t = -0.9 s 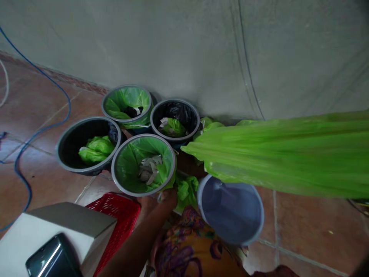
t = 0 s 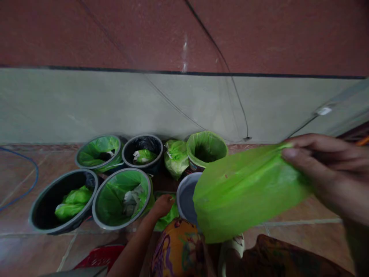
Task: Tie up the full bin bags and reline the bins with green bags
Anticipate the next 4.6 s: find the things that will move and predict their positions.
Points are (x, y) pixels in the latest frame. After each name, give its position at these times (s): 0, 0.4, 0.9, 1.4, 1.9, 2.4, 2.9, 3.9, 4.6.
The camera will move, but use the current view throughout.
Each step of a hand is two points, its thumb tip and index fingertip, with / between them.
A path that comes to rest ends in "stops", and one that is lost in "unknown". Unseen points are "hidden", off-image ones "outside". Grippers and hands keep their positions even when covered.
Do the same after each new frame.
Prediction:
empty green plastic bin bag: (248, 192) (238, 227) (229, 233) (224, 219) (222, 206) (219, 193) (223, 197) (248, 220) (231, 214)
left hand: (174, 201)/(174, 204) (223, 215)/(217, 211) (211, 200)/(215, 191) (184, 168)/(182, 157) (184, 182)/(185, 177) (182, 173)/(181, 166) (188, 182)/(192, 169) (207, 191)/(212, 169) (184, 176)/(185, 175)
right hand: (297, 159)/(292, 152) (192, 256)/(181, 250) (235, 199)/(220, 180) (254, 177)/(243, 169) (259, 178)/(250, 173) (253, 200)/(253, 183) (234, 189)/(230, 190) (219, 194)/(213, 188) (243, 190)/(236, 183)

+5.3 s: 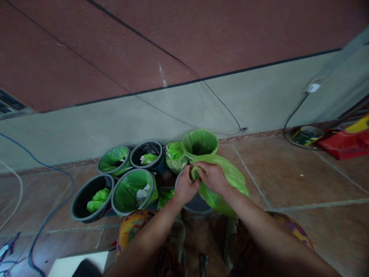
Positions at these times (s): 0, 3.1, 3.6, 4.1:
empty green plastic bin bag: (224, 185) hidden hidden (198, 190)

